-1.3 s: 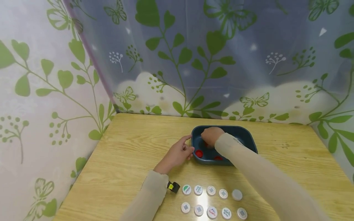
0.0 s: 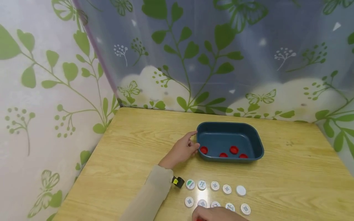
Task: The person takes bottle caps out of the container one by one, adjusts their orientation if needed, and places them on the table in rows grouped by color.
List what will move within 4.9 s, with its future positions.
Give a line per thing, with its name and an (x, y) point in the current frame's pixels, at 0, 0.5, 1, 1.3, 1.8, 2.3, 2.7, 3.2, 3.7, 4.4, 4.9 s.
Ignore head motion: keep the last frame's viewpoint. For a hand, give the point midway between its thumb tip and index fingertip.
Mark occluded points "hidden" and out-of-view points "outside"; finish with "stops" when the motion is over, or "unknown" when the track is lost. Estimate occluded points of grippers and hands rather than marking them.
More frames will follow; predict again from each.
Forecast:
red bottle cap: (200, 219) hidden hidden hidden (185, 219) stops
right hand: (194, 220) outside unknown

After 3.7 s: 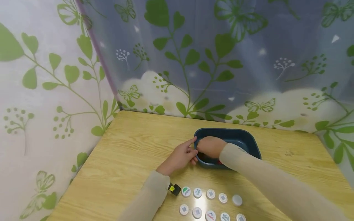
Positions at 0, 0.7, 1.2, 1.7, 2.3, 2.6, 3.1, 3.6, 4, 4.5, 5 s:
red bottle cap: hidden hidden hidden hidden (208, 218) outside outside stops
right hand: (201, 150) (200, 150) (200, 152) (201, 151) (203, 213) outside outside unknown

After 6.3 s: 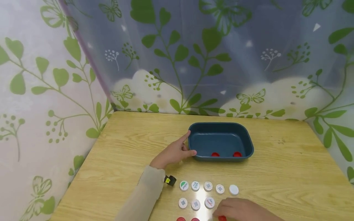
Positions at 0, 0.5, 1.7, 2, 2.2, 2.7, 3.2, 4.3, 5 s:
red bottle cap: (222, 218) (209, 220) stops
red bottle cap: (237, 155) (237, 155) (237, 155) (237, 155) (237, 155) (229, 150) (224, 146) (218, 138) (224, 177)
dark blue plastic container: (220, 142) (220, 142) (220, 142) (220, 142) (220, 142) (220, 142) (220, 142) (213, 141) (213, 138)
left hand: (193, 140) (192, 139) (185, 138) (185, 136) (186, 136) (187, 137) stops
right hand: (213, 214) (203, 219) (218, 173) (221, 142) (225, 146) (227, 147) (221, 147) (214, 139) (220, 175)

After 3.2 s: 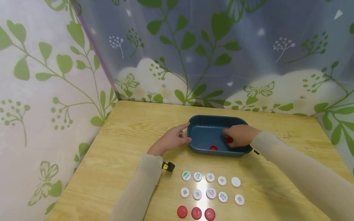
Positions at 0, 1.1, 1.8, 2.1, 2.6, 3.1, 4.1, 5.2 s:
red bottle cap: (229, 140) (223, 132) (228, 171) (226, 214) stops
red bottle cap: (213, 148) (213, 148) (213, 148) (213, 148) (213, 148) (213, 148) (213, 148) (222, 140)
right hand: (225, 141) (219, 133) (223, 168) (221, 210) (221, 210) (220, 210) (219, 131) (207, 140)

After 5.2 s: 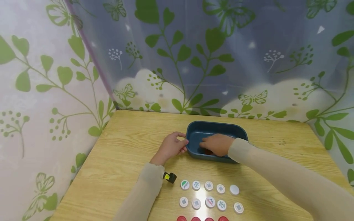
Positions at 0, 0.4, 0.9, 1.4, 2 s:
red bottle cap: (217, 145) (219, 143) (249, 201) outside outside
white bottle cap with QR code: (238, 207) (238, 207) (238, 207) (246, 211) (255, 215)
right hand: (204, 147) (216, 143) (241, 198) outside outside

